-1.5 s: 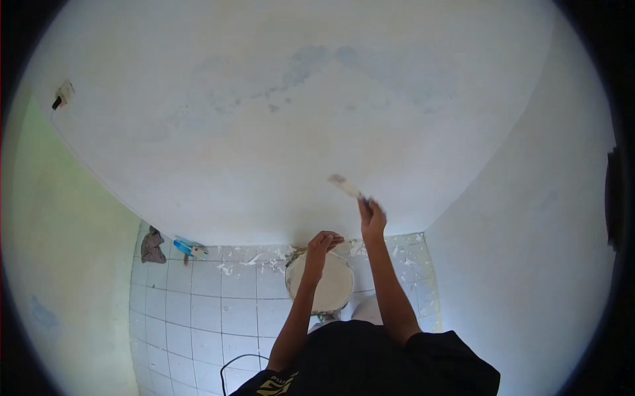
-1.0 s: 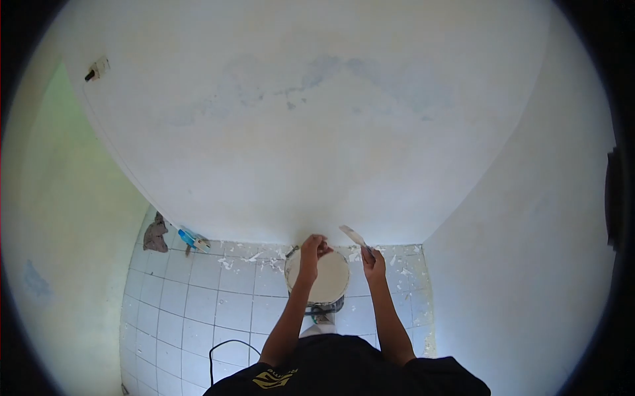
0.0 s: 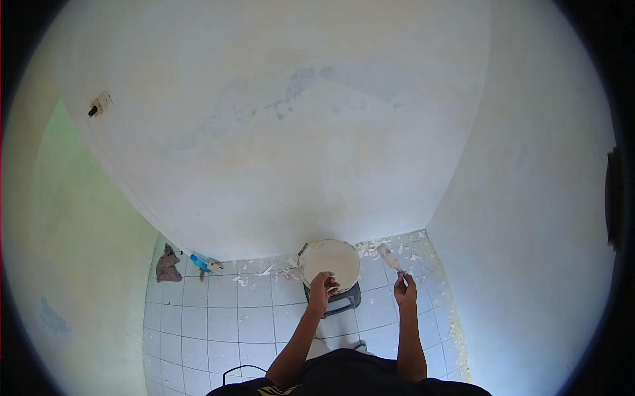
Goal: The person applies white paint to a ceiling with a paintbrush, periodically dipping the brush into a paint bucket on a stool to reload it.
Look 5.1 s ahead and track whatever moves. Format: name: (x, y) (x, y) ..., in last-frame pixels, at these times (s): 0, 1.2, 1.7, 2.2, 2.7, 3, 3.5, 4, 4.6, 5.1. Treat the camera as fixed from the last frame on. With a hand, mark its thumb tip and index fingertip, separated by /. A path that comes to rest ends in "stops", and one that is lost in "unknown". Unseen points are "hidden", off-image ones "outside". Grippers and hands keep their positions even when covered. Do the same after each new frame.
paintbrush with blue patterned handle: (394, 263) (324, 261) (321, 269) (331, 260) (361, 172) (366, 110) (365, 101) (325, 90) (321, 82) (312, 79)
left hand: (326, 274)/(331, 275) (310, 279)/(303, 274) (313, 283)/(305, 273) (312, 279)/(303, 272) (303, 240)/(305, 239) (304, 218)/(306, 216) (292, 218)/(293, 217) (287, 220)/(289, 219) (290, 216)/(292, 215) (275, 204)/(278, 204)
right hand: (406, 274)/(405, 272) (327, 258)/(326, 258) (324, 269)/(323, 268) (336, 258)/(335, 258) (372, 178)/(372, 179) (371, 115)/(371, 113) (368, 106)/(368, 105) (326, 95)/(326, 95) (322, 88)/(322, 87) (311, 85)/(313, 84)

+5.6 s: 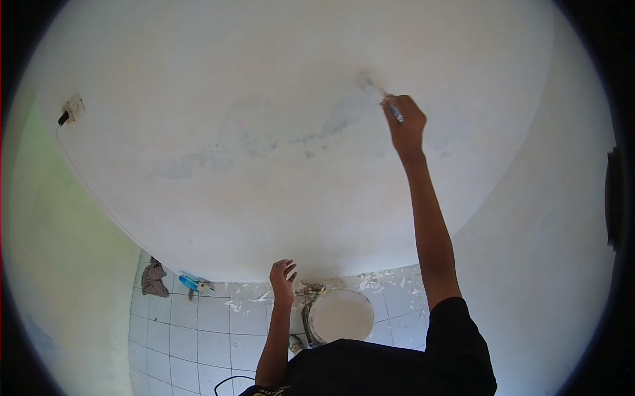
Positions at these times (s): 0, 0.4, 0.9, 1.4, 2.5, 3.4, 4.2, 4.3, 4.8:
paintbrush with blue patterned handle: (381, 93) (326, 141) (356, 110) (361, 111) (342, 157) (395, 126) (375, 147) (389, 146) (396, 143)
right hand: (385, 104)/(388, 99) (329, 156)/(329, 148) (356, 123)/(359, 120) (361, 114)/(366, 115) (344, 174)/(344, 169) (401, 139)/(401, 136) (381, 152)/(381, 153) (395, 154)/(394, 154) (402, 152)/(400, 151)

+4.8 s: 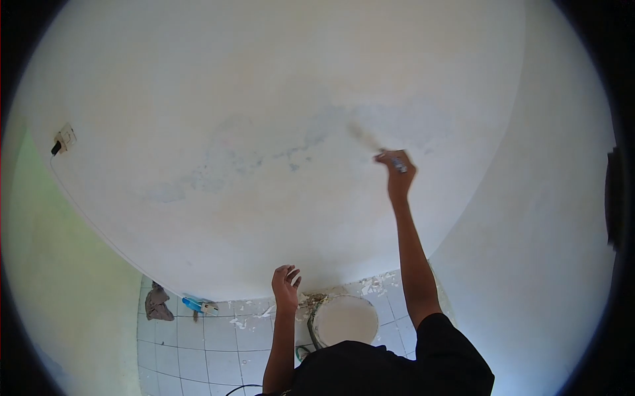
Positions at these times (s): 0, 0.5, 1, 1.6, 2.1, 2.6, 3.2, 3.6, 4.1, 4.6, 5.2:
paintbrush with blue patterned handle: (378, 148) (403, 121) (399, 112) (362, 142) (301, 178) (357, 121) (320, 159) (322, 146) (299, 181) (345, 139) (288, 197)
left hand: (284, 270)/(288, 266) (277, 272)/(279, 268) (277, 274)/(280, 271) (269, 275)/(271, 272) (262, 274)/(265, 270) (252, 272)/(255, 269) (262, 268)/(265, 266) (257, 268)/(260, 265) (246, 270)/(249, 268) stops
right hand: (385, 156)/(383, 155) (403, 130)/(403, 133) (406, 120)/(405, 120) (369, 151)/(368, 150) (300, 193)/(297, 183) (351, 140)/(349, 137) (321, 170)/(323, 171) (331, 160)/(327, 153) (301, 197)/(299, 190) (352, 152)/(351, 146) (295, 208)/(292, 203)

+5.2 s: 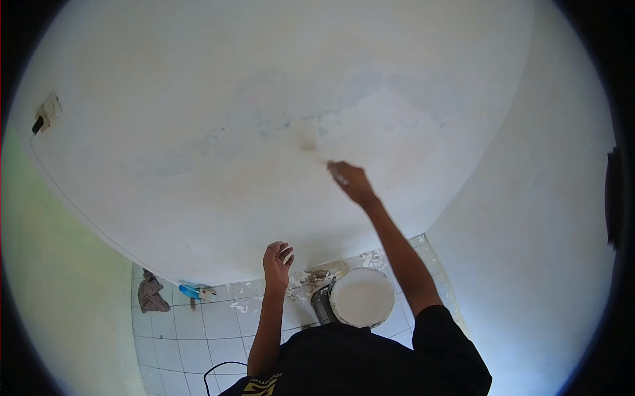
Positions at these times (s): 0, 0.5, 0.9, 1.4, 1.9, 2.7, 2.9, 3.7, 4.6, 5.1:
paintbrush with blue patterned handle: (325, 161) (327, 154) (375, 116) (344, 191) (390, 285) (358, 297) (355, 299) (356, 300) (359, 300) (362, 306)
left hand: (277, 247)/(280, 244) (265, 252)/(268, 249) (276, 257)/(278, 253) (301, 258)/(304, 256) (336, 286)/(337, 285) (342, 315)/(335, 303) (342, 314)/(335, 303) (342, 316)/(335, 306) (342, 317)/(334, 306) (354, 322)/(335, 306)
right hand: (332, 173)/(330, 168) (328, 170)/(327, 163) (380, 130)/(379, 123) (348, 198)/(350, 194) (398, 287)/(397, 287) (361, 297)/(360, 297) (357, 301)/(357, 299) (358, 297)/(359, 300) (363, 303)/(361, 300) (366, 300)/(367, 303)

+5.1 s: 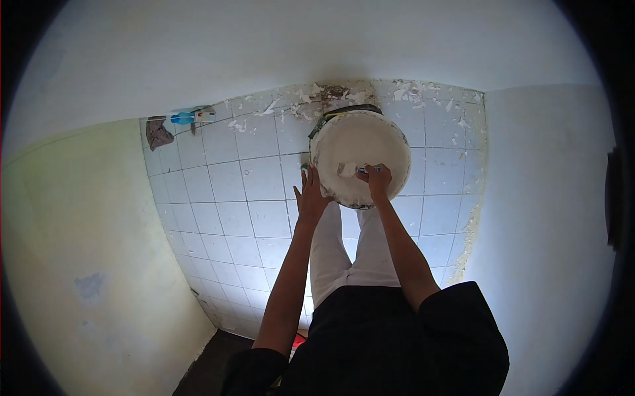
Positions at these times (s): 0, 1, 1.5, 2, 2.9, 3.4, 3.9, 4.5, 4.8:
paintbrush with blue patterned handle: (358, 170) (358, 166) (356, 176) (348, 176) (381, 176) (401, 182) (426, 128) hidden hidden
right hand: (366, 164)/(367, 168) (359, 170)/(359, 165) (358, 179)/(359, 174) (353, 181)/(350, 176) (386, 178)/(386, 174) (413, 188)/(412, 184) (444, 148)/(445, 141) unknown

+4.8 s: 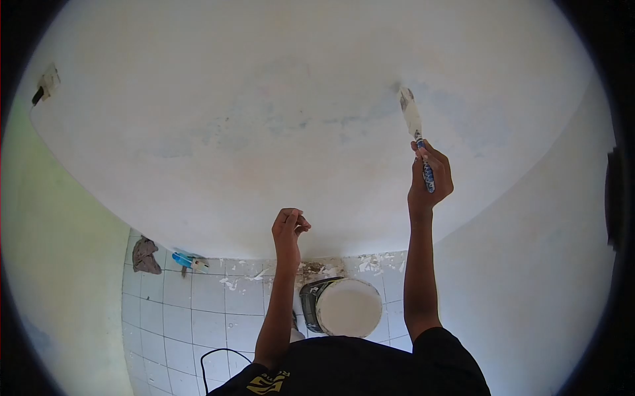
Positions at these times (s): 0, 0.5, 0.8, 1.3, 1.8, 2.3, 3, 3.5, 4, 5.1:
paintbrush with blue patterned handle: (417, 137) (322, 165) (392, 147) (319, 182) (341, 168) (411, 139) (362, 129) (409, 120) (394, 122) (408, 133)
left hand: (295, 211)/(299, 215) (286, 202)/(291, 206) (278, 206)/(284, 211) (267, 204)/(272, 208) (267, 209)/(272, 213) (254, 211)/(261, 214) (252, 203)/(258, 208) (238, 206)/(246, 210) stops
right hand: (420, 154)/(421, 149) (326, 183)/(326, 175) (387, 163)/(390, 158) (322, 197)/(322, 193) (336, 184)/(340, 177) (411, 154)/(414, 150) (362, 149)/(364, 143) (406, 135)/(410, 129) (391, 136)/(392, 132) (410, 151)/(410, 145)

